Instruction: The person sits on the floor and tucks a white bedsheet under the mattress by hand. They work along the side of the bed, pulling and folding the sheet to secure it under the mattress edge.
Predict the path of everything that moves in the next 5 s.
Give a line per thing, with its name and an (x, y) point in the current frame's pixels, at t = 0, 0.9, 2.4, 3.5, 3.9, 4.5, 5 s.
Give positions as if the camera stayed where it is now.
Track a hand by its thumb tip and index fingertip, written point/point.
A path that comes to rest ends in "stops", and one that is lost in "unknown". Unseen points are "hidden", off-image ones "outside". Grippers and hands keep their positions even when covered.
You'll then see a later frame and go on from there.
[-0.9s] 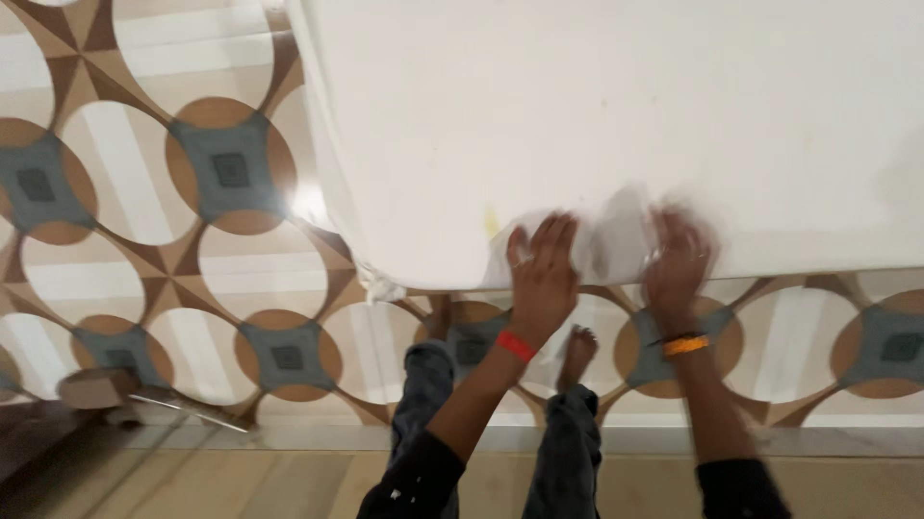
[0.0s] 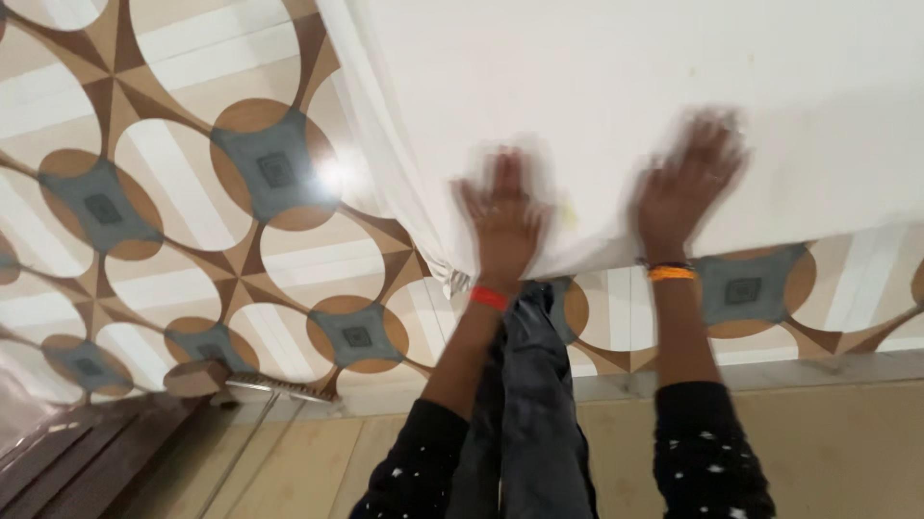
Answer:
white bedsheet: (621, 123) (621, 123) outside outside outside outside outside
left hand: (550, 203)/(522, 157) (595, 153)/(592, 95) outside outside outside outside outside
right hand: (659, 155)/(702, 114) (649, 162)/(671, 118) (378, 2)/outside outside outside outside outside

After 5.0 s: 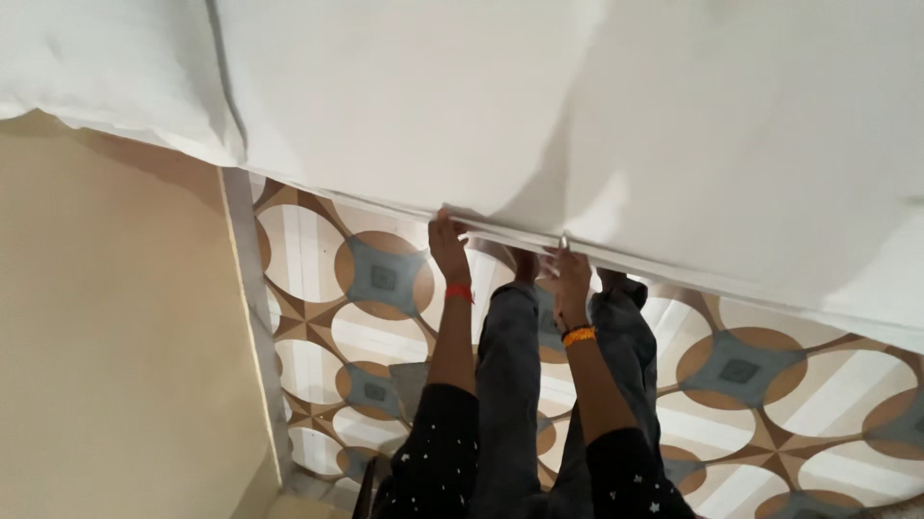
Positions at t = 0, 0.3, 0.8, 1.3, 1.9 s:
white bedsheet: (577, 130) (568, 126) (538, 134) (561, 118) (540, 120)
left hand: (443, 213)/(454, 218) (442, 210)/(442, 228) (379, 188)/(392, 200) (388, 242)/(393, 255) (382, 183)/(382, 195)
right hand: (563, 245)/(560, 248) (561, 242)/(560, 250) (532, 217)/(524, 232) (526, 227)/(524, 234) (514, 214)/(513, 222)

